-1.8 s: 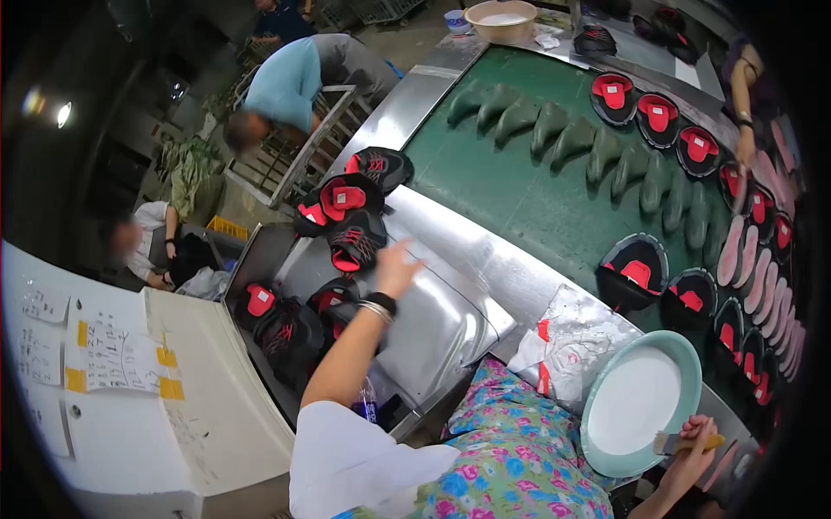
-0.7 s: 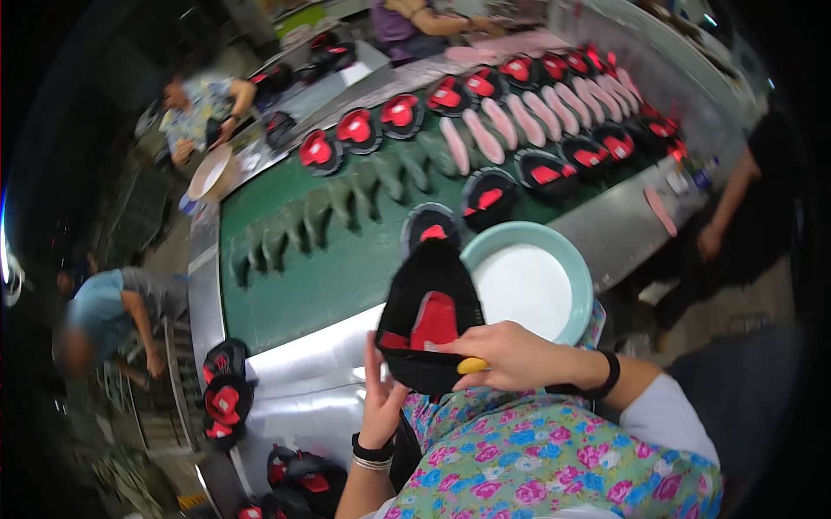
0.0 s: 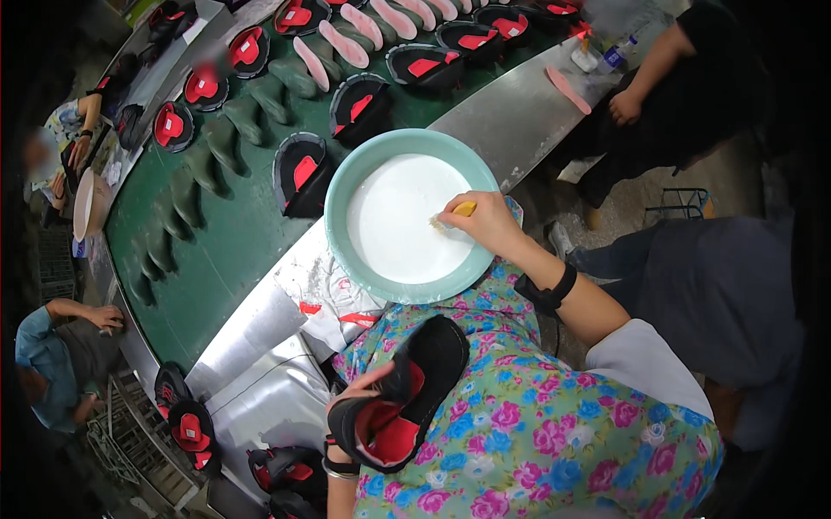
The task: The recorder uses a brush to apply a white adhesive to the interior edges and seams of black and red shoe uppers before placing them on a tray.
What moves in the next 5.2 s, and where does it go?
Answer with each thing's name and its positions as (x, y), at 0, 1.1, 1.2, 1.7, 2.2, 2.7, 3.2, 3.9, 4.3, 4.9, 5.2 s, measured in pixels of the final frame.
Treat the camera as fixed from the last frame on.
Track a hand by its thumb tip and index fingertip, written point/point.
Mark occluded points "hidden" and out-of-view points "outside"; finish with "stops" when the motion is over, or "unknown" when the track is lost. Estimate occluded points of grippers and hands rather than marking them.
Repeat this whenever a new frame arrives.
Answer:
yellow-handled glue brush: (454, 214) (428, 275) (426, 280) (399, 245) (295, 318) (400, 237) (393, 240) (355, 303) (281, 368) (272, 415) (333, 348)
black and red shoe upper: (400, 393) (341, 299) (335, 299) (321, 317) (357, 365) (243, 290) (239, 239) stops
black and red shoe upper: (288, 468) (288, 468) (288, 468) (288, 468) (288, 468) (288, 468) (288, 468) (270, 471) (184, 346) (209, 379) (228, 380)
left hand: (376, 398)/(380, 378) (330, 325)/(311, 305) (327, 325)/(308, 305) (304, 334)/(290, 312) (332, 341)/(324, 306) (239, 321)/(244, 297) (261, 276)/(267, 265) (269, 457)/(261, 440) (197, 357)/(183, 357) (221, 344)/(222, 307) (247, 343)/(242, 303)
right hand: (444, 215)/(451, 213) (418, 276)/(431, 271) (416, 282)/(429, 278) (396, 251)/(403, 243) (306, 333)/(295, 322) (398, 236)/(402, 237) (396, 230)/(398, 226) (327, 275)/(336, 288) (275, 368)/(252, 353) (287, 432)/(254, 410) (310, 360)/(308, 345)

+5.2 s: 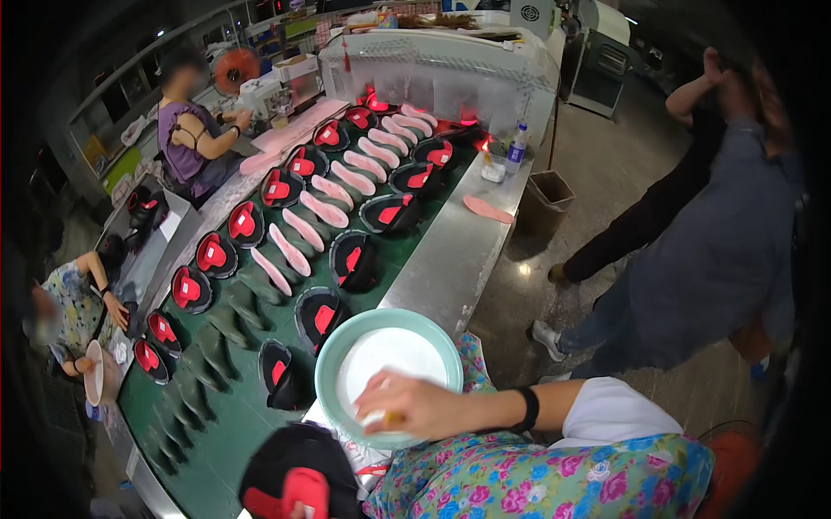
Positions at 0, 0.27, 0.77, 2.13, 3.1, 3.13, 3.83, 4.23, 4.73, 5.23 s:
yellow-handled glue brush: (388, 419) (408, 384) (402, 378) (376, 423) (323, 476) (325, 473) (319, 487) (325, 462) (340, 418) (358, 407)
black and red shoe upper: (299, 477) (413, 499) (367, 495) (324, 470) (353, 506) (351, 507) (336, 518) (336, 513) (240, 458) (244, 436)
left hand: (306, 458)/(293, 428) (361, 474)/(351, 447) (363, 514)/(338, 497) (316, 487)/(309, 472) (326, 500)/(334, 482) (326, 501)/(335, 484) (319, 509)/(326, 490) (315, 512)/(327, 497) (251, 472)/(240, 462) (275, 478)/(274, 466)
right hand: (373, 433)/(367, 425) (396, 383)/(408, 383) (402, 381)/(404, 374) (374, 427)/(381, 421) (333, 483)/(326, 477) (334, 478)/(325, 473) (326, 494)/(318, 489) (324, 466)/(325, 459) (334, 407)/(343, 412) (348, 398)/(356, 401)

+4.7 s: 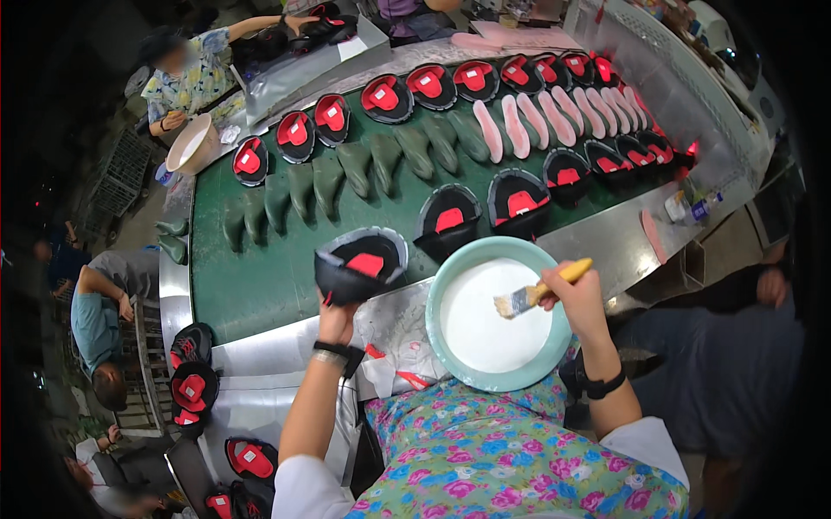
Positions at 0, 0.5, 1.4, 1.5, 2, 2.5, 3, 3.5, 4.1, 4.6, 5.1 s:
yellow-handled glue brush: (541, 288) (558, 291) (449, 324) (434, 326) (412, 348) (379, 421) (494, 327) (461, 339) (451, 376) (456, 325) (363, 343)
black and red shoe upper: (361, 265) (387, 243) stops
black and red shoe upper: (252, 459) (252, 459) (224, 348) (238, 316) (380, 318) (358, 370) (382, 450) (404, 379) (385, 359) (356, 361) (377, 403)
black and red shoe upper: hidden hidden (247, 350) (264, 315) (238, 326) (213, 338) stops
left hand: (350, 285)/(343, 269) (371, 306)/(373, 294) (217, 368)/(190, 354) (241, 346)/(207, 331) (352, 397)/(291, 353) (350, 394)/(315, 344) (362, 446)/(361, 418) (383, 385)/(378, 356) (368, 377)/(353, 341) (332, 362)/(343, 352) (358, 381)/(370, 375)
right hand: (548, 275)/(548, 285) (562, 276)/(560, 284) (421, 330)/(416, 323) (407, 339)/(405, 325) (373, 404)/(370, 371) (375, 437)/(381, 418) (486, 327)/(493, 323) (464, 343)/(467, 331) (444, 372)/(457, 371) (450, 328)/(458, 325) (357, 354)/(365, 346)

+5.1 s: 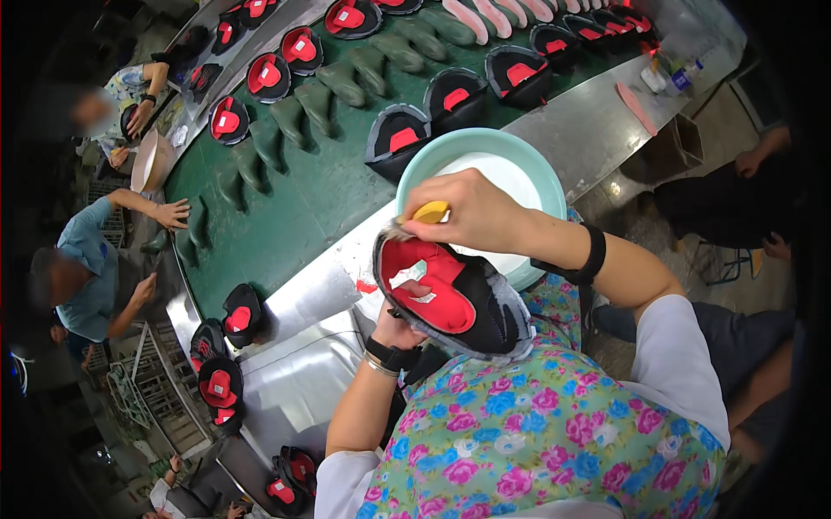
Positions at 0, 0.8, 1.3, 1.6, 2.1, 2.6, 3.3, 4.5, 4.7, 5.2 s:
yellow-handled glue brush: (418, 219) (455, 252) (440, 245) (482, 188) (481, 203) (404, 223) hidden (450, 238) (454, 243) (407, 255)
black and red shoe upper: (449, 293) (426, 290) (397, 300) (306, 217) (337, 166) stops
black and red shoe upper: (243, 315) (243, 315) (243, 315) (243, 315) (243, 315) (259, 281) (305, 199) (392, 386) (369, 349) (373, 323)
left hand: (416, 282)/(427, 272) (398, 292)/(407, 300) (366, 297)/(377, 289) (308, 248)/(307, 231) (315, 244)/(307, 239) (280, 229)/(255, 220) (284, 351)/(255, 324) (373, 419)/(360, 377) (357, 387)/(350, 363) (348, 340)/(343, 321)
right hand: (415, 233)/(421, 223) (445, 257)/(452, 250) (434, 250)/(444, 245) (473, 183)/(482, 185) (480, 188)/(483, 193) (390, 227)/(388, 218) (313, 383)/(284, 322) (441, 235)/(452, 233) (449, 248)/(454, 239) (411, 260)/(410, 244)

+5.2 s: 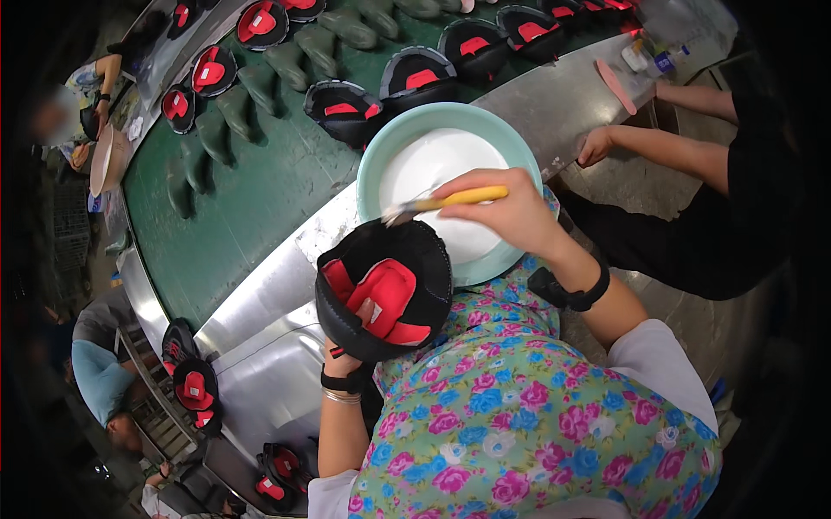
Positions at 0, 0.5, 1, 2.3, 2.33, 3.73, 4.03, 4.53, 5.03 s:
yellow-handled glue brush: (445, 202) (447, 237) (426, 245) (442, 184) (449, 184) (388, 263) (383, 281) (365, 270) (359, 268)
black and red shoe upper: (384, 288) (362, 275) (333, 264) (257, 233) (255, 218) (314, 142) stops
black and red shoe upper: hidden hidden hidden hidden hidden (223, 396) (239, 358) (250, 382) (171, 330)
black and red shoe upper: hidden hidden hidden hidden hidden (232, 409) (248, 375) (263, 380) (220, 355)
left hand: (365, 308)/(356, 286) (347, 292)/(338, 272) (317, 290)/(316, 272) (239, 259)/(238, 238) (237, 250)/(235, 231) (198, 406)/(183, 395) (212, 360)/(196, 357) (277, 388)/(246, 383) (209, 347)/(183, 335)
right hand: (451, 207)/(448, 190) (439, 235)/(452, 228) (426, 250)/(433, 240) (433, 163)/(443, 181) (442, 164)/(451, 181) (363, 227)/(373, 244) (357, 245)/(367, 268) (337, 249)/(350, 264) (335, 269)/(339, 273)

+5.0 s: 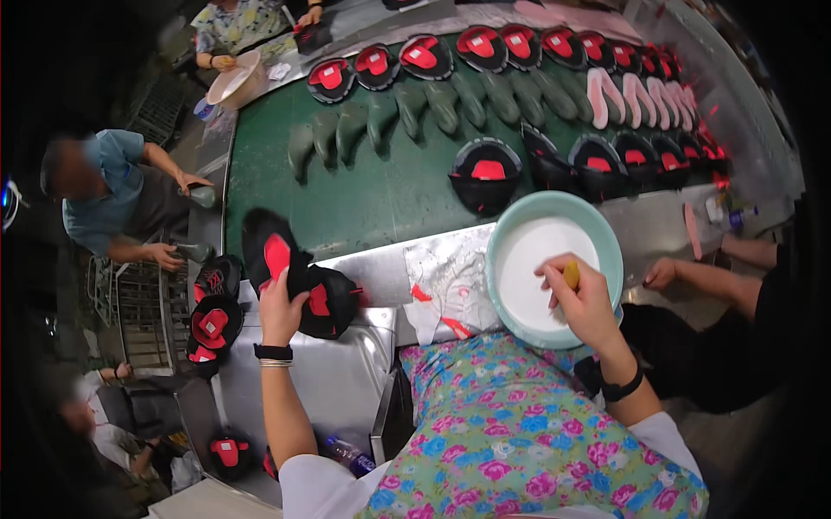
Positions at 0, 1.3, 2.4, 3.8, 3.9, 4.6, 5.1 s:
yellow-handled glue brush: (569, 278) (560, 290) (517, 307) (440, 310) (441, 306) (536, 267) (516, 280)
black and red shoe upper: (274, 253) (445, 401) (427, 305) (429, 355) (427, 355) (363, 221) (413, 184)
left hand: (305, 293)/(286, 265) (424, 411)/(446, 385) (403, 323)/(395, 302) (399, 320)/(436, 312) (393, 321)/(432, 311) (348, 242)/(349, 224) (348, 254)/(344, 242)
right hand: (551, 271)/(545, 276) (555, 289)/(559, 288) (512, 304)/(524, 303) (447, 312)/(446, 302) (448, 313)/(446, 303) (544, 247)/(540, 260) (524, 256)/(517, 271)

